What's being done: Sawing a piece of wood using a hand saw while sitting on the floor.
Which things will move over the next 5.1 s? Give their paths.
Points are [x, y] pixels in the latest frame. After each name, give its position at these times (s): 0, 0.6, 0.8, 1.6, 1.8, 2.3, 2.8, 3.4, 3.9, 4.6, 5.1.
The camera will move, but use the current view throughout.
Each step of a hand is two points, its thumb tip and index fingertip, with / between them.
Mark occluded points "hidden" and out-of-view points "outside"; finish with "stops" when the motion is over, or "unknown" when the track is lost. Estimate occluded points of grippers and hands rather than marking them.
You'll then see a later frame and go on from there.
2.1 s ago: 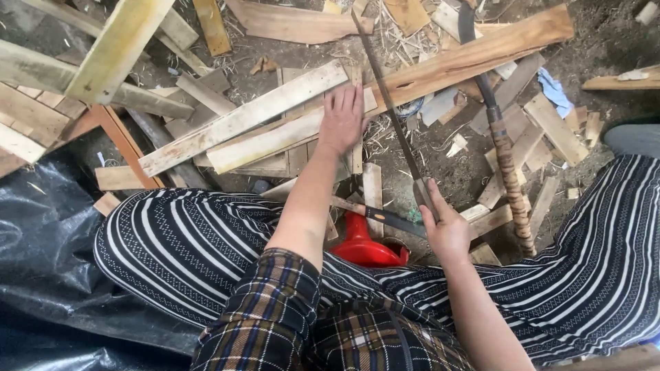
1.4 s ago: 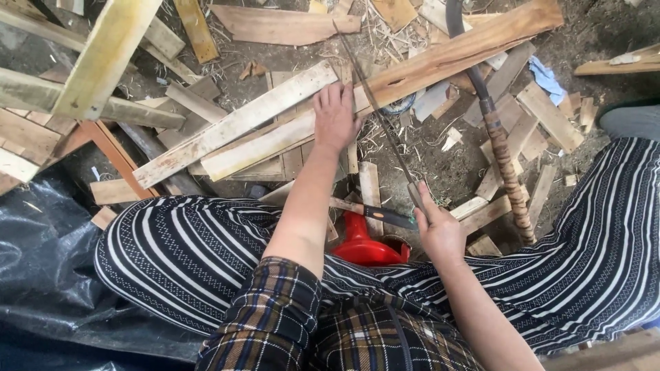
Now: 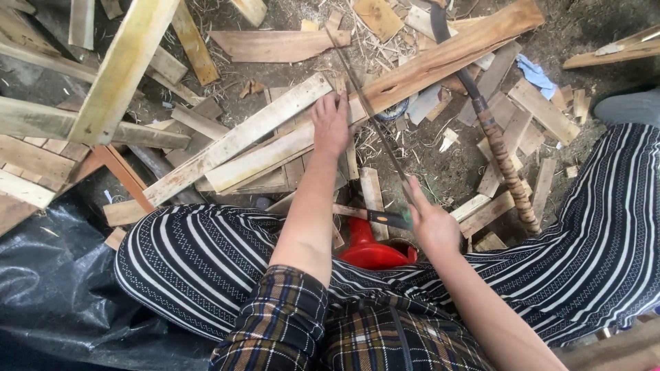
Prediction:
hand saw: [373, 120] [359, 94] [381, 132] [379, 126] [380, 128] [366, 99] [380, 129] [380, 126] [355, 74] [370, 104] [353, 61]
right hand: [409, 207]/[409, 175] [398, 168]/[393, 139] [417, 216]/[416, 182] [413, 210]/[413, 175] [412, 209]/[411, 173] [402, 175]/[396, 142] [420, 213]/[417, 179] [415, 206]/[415, 172] [390, 156]/[388, 124] [400, 181]/[400, 149] [383, 152]/[385, 121]

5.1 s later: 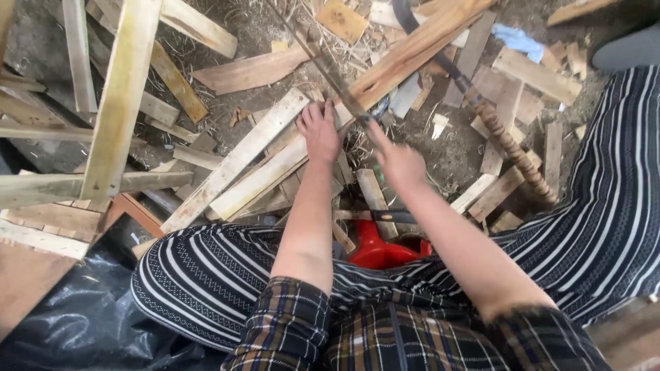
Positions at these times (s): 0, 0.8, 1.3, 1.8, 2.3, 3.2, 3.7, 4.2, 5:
hand saw: [326, 70] [358, 114] [349, 101] [334, 71] [328, 65] [370, 116] [371, 124] [366, 126] [353, 102]
long brown wooden plank: [361, 95] [360, 99] [358, 94] [360, 92] [364, 89] [371, 93] [371, 97] stops
left hand: [348, 125]/[329, 101] [350, 128]/[331, 100] [347, 126]/[328, 98] [345, 125]/[329, 96] [346, 127]/[331, 97] [335, 130]/[329, 104] [346, 123]/[321, 106] [343, 127]/[326, 110] [349, 131]/[326, 108]
right hand: [375, 151]/[370, 120] [406, 191]/[403, 160] [395, 171]/[391, 140] [372, 142]/[370, 112] [369, 136]/[365, 105] [413, 189]/[418, 156] [415, 198]/[414, 166] [408, 197]/[402, 165] [392, 171]/[387, 140]

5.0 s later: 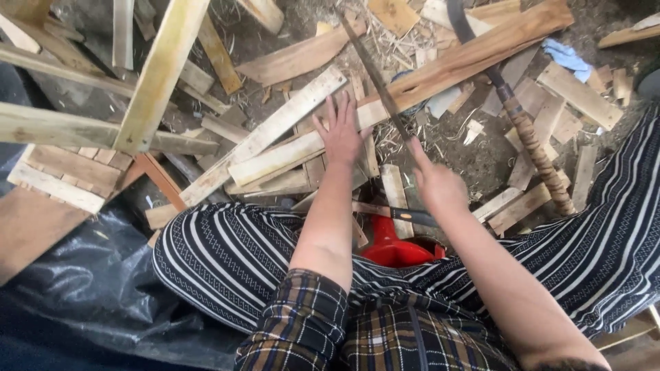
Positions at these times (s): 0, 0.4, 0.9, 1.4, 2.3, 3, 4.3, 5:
hand saw: [384, 95] [396, 126] [392, 115] [392, 116] [386, 106] [397, 125] [378, 80] [378, 77]
right hand: [413, 170]/[412, 138] [426, 208]/[423, 175] [425, 190]/[416, 155] [423, 195]/[418, 162] [417, 194]/[413, 162] [427, 209]/[426, 172] [403, 158]/[398, 127] [401, 157]/[399, 124]

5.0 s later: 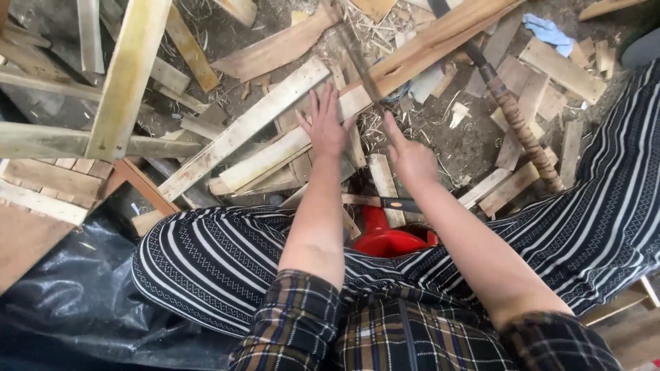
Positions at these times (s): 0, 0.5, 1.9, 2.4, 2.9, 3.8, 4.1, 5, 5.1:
hand saw: [361, 68] [359, 65] [423, 62] [468, 81] [440, 88] [399, 96] [397, 98] [391, 112] [393, 110]
long brown wooden plank: [382, 80] [387, 83] [386, 88] [386, 96] [395, 111] [384, 109] stops
short pale wooden slat: [294, 141] [293, 140] [292, 139] [294, 143] [289, 172] [320, 163] [326, 170] stops
left hand: [357, 114]/[335, 87] [358, 115]/[338, 87] [355, 122]/[336, 90] [345, 128]/[338, 100] [363, 138]/[358, 129] [376, 133]/[372, 107] [341, 128]/[331, 112] [387, 171]/[370, 141] [381, 167]/[373, 143]
right hand: [390, 148]/[385, 115] [391, 142]/[383, 106] [431, 140]/[453, 94] [467, 150]/[492, 123] [452, 156]/[468, 132] [428, 170]/[442, 156] [424, 172]/[436, 145] [422, 180]/[425, 150] [423, 178]/[428, 149]

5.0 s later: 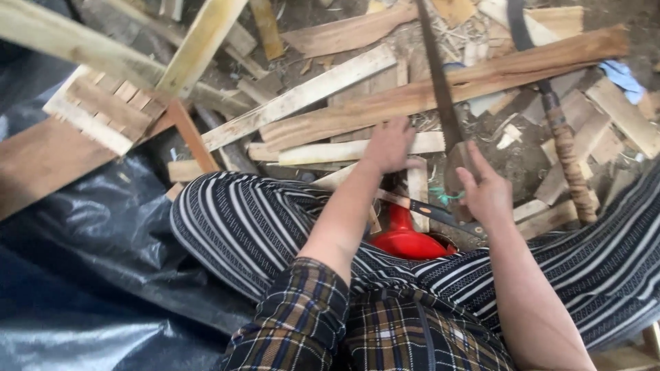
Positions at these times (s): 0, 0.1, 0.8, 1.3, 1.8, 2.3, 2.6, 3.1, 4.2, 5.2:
hand saw: [443, 99] [446, 98] [445, 103] [437, 101] [431, 60] [439, 99] [444, 108] [436, 81] [433, 65] [434, 104]
short pale wooden slat: [356, 150] [361, 151] [328, 158] stops
left hand: [420, 162]/[410, 130] [414, 158]/[412, 133] [398, 119]/[390, 90] [397, 109]/[393, 82] [397, 112]/[396, 82] [401, 107]/[395, 77] [410, 106]/[400, 75] [404, 109]/[398, 76] [411, 113]/[402, 82] [405, 116]/[401, 86]
right hand: [458, 172]/[468, 144] [460, 170]/[471, 142] [456, 177]/[466, 151] [449, 190]/[458, 160] [438, 147]/[448, 117] [452, 187]/[458, 154] [453, 199]/[462, 165] [445, 159]/[452, 127] [441, 146]/[448, 114] [447, 188]/[454, 158]

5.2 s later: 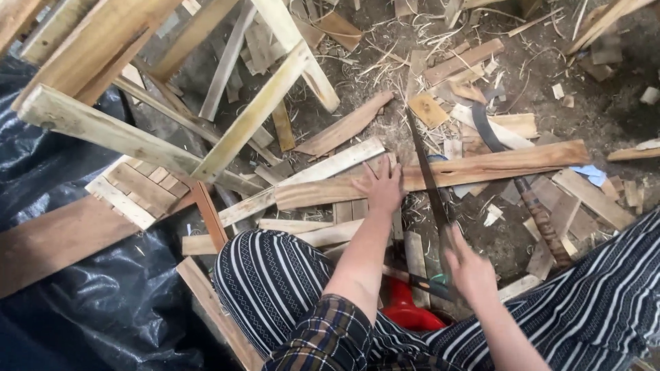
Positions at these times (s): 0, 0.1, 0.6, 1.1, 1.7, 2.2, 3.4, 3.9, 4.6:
hand saw: [429, 179] [427, 167] [433, 174] [433, 181] [431, 178] [424, 171] [436, 171] [436, 167] [436, 174]
long brown wooden plank: [431, 175] [432, 175] [434, 170] [434, 169] [431, 167] [409, 165] [441, 165] stops
right hand: [446, 254]/[450, 226] [440, 225]/[445, 199] [439, 244]/[447, 217] [439, 259]/[449, 231] [442, 254]/[449, 225] [438, 254]/[444, 226] [444, 252]/[454, 224] stops

